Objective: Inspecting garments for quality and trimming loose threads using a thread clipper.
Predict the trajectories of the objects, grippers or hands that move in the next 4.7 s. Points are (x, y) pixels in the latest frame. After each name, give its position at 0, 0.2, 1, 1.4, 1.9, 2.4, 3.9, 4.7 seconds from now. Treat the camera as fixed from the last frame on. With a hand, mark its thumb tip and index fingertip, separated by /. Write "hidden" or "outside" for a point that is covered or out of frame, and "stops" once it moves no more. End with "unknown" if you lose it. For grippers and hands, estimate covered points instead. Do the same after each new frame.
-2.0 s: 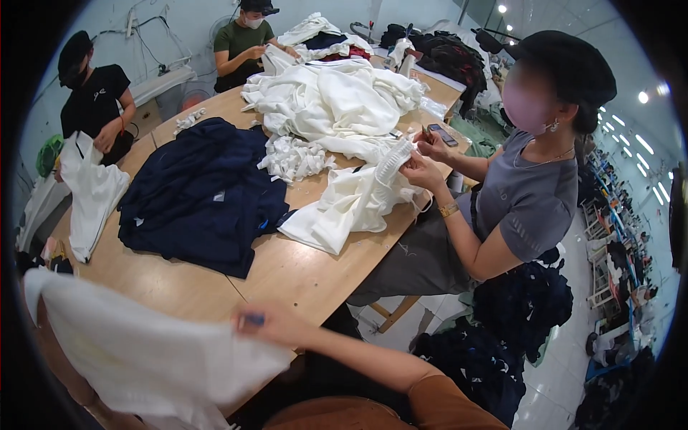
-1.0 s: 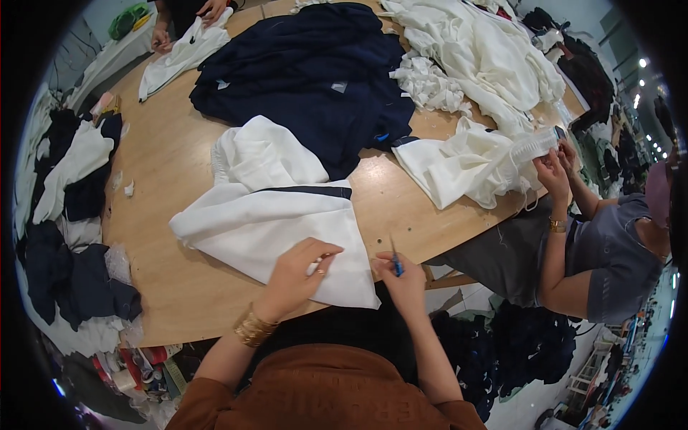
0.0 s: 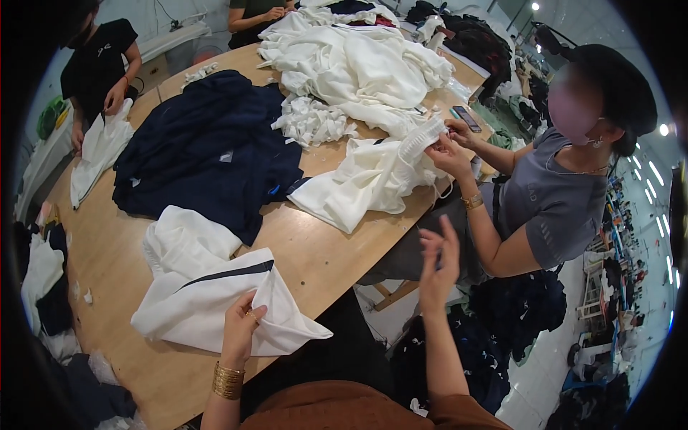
blue thread clipper: (364, 292) (385, 282) (263, 318) (280, 312) (335, 272) (315, 278) (477, 288) (334, 310)
left hand: (265, 307)/(263, 291) (263, 303)/(267, 297) (238, 320)/(244, 322) (256, 332)/(255, 331) (263, 316)/(261, 315) stops
right hand: (426, 244)/(431, 228) (373, 272)/(371, 265) (253, 327)/(247, 302) (268, 330)/(268, 321) (330, 273)/(329, 269) (320, 276)/(320, 269) (470, 274)/(472, 260) (330, 304)/(325, 295)

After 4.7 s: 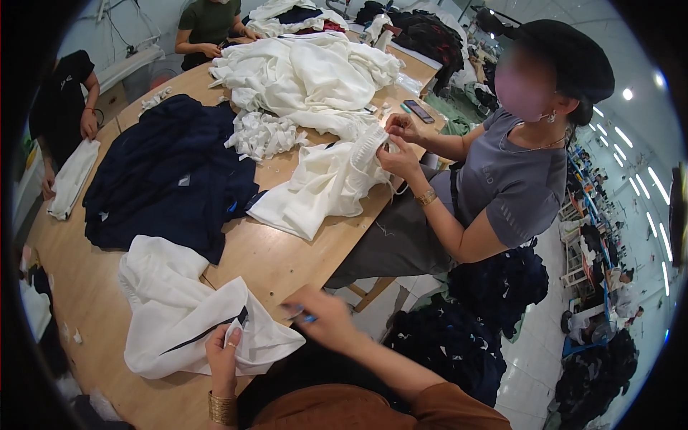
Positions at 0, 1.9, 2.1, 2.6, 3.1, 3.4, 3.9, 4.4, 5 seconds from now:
white shorts with navy stripe: (191, 316) (173, 329) (176, 324) (177, 323) (168, 336) (168, 333) (167, 333) (164, 337) (163, 332)
blue thread clipper: (302, 316) (256, 340) (278, 311) (288, 303) (257, 317) (265, 306) (265, 307) (252, 311) (279, 357)
left hand: (237, 331)/(239, 330) (172, 362)/(178, 356) (173, 364)/(178, 357) (164, 376)/(150, 354) (212, 345)/(210, 334) (170, 335)/(181, 342) (168, 343)/(176, 355) (214, 354)/(221, 345) (231, 339)/(241, 345)
right hand: (298, 311)/(290, 303) (250, 337)/(256, 326) (259, 325)/(267, 325) (272, 305)/(271, 311) (242, 339)/(239, 335) (251, 329)/(251, 325) (248, 327)/(244, 324) (237, 328)/(233, 328) (249, 344)/(246, 337)

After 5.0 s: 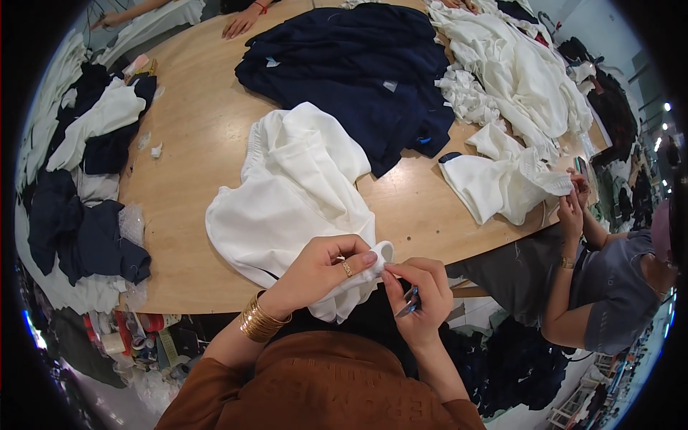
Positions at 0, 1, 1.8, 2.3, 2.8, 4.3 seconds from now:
white shorts with navy stripe: (298, 202) (297, 205) (296, 206) (294, 224) (324, 234) (364, 238)
blue thread clipper: (410, 303) (410, 286) (412, 280) (406, 300) (503, 260) (473, 264)
left hand: (373, 256)/(372, 267) (377, 263)/(376, 269) (376, 264)/(376, 271) (302, 322)/(307, 313) (257, 203)/(252, 199) (308, 240)/(301, 199)
right hand: (386, 272)/(395, 266) (390, 287)/(407, 272) (395, 280)/(411, 267) (388, 308)/(394, 294) (483, 267)/(481, 252) (462, 251)/(464, 244)

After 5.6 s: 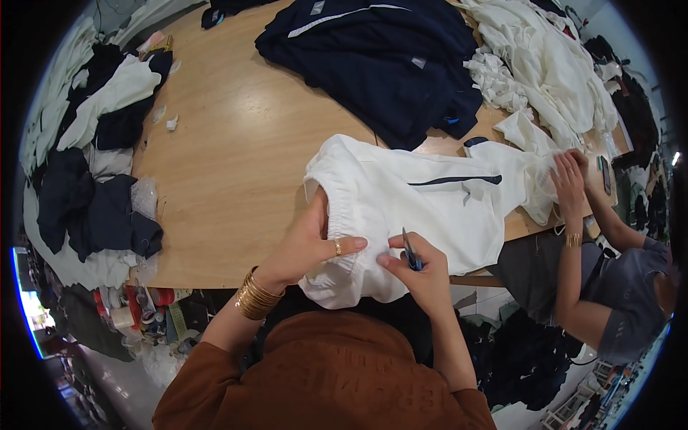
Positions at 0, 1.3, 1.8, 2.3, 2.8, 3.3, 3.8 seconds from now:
white shorts with navy stripe: (403, 215) hidden hidden (397, 223) (365, 111) (347, 181) (344, 185)
blue thread clipper: (411, 254) (421, 279) (417, 281) (528, 223) (597, 119) (477, 237) (488, 240)
right hand: (385, 258)/(390, 248) (411, 281)/(421, 267) (407, 282)/(420, 267) (510, 214)/(518, 209) (609, 80)/(605, 99) (461, 234)/(462, 234) (475, 238)/(473, 241)

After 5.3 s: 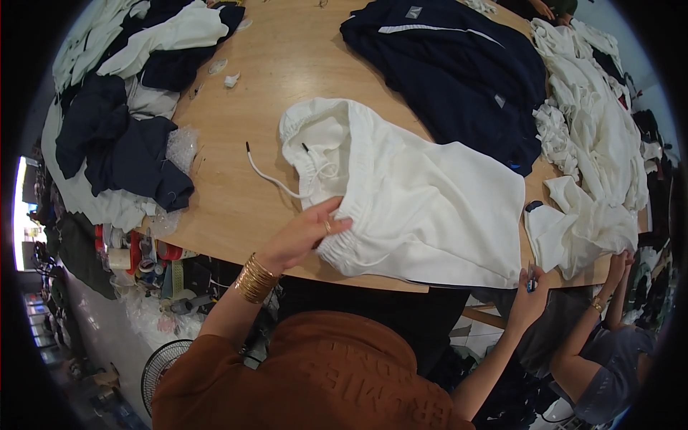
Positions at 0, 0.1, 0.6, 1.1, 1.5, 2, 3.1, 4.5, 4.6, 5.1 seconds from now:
white shorts with navy stripe: (403, 202) (403, 203) (416, 212) (436, 227) (456, 244) (453, 243) (475, 243) (490, 259) (487, 259) (483, 250)
blue thread clipper: (531, 281) (530, 280) (399, 250) (553, 228) (582, 258) (531, 247) (514, 291) (491, 299) (491, 300) (462, 326)
left hand: (350, 218)/(358, 199) (364, 239)/(369, 208) (366, 276)/(377, 259) (378, 150)/(373, 163) (412, 151)/(403, 162) (434, 230)/(434, 229) (461, 254)/(460, 258) (468, 277)/(459, 281) stops
right hand: (529, 270)/(536, 270) (523, 266)/(531, 261) (390, 255)/(403, 227) (537, 219)/(530, 220) (571, 246)/(565, 243) (516, 244)/(512, 245) (498, 272)/(499, 269) (479, 301)/(499, 290) (476, 302)/(497, 287) (473, 298)/(479, 290)

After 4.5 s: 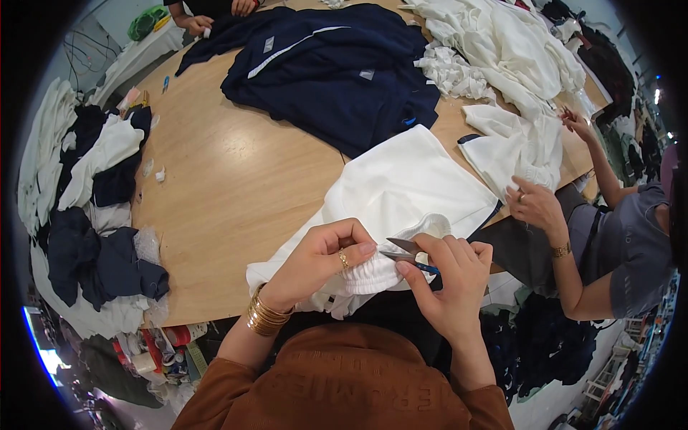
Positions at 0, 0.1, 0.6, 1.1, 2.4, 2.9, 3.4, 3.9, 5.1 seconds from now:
white shorts with navy stripe: (387, 220) (383, 222) (378, 216) (378, 219) (362, 221) (376, 220) stops
blue thread clipper: (414, 256) (413, 257) (395, 294) (416, 254) (403, 244) (448, 241) (435, 251) (420, 252) (420, 267)
left hand: (369, 247)/(369, 254) (369, 248)/(370, 256) (375, 246)/(380, 253) (373, 249)/(374, 254) (355, 242)/(362, 248) (358, 243)/(360, 249) (356, 241)/(364, 245) (369, 257)/(370, 257) (374, 250)/(375, 256)
right hand: (402, 264)/(417, 244) (397, 266)/(412, 243) (397, 263)/(389, 253) (409, 253)/(406, 241) (392, 253)/(408, 238) (415, 235)/(416, 226) (400, 250)/(399, 231) (390, 251)/(398, 248) (394, 274)/(401, 251)

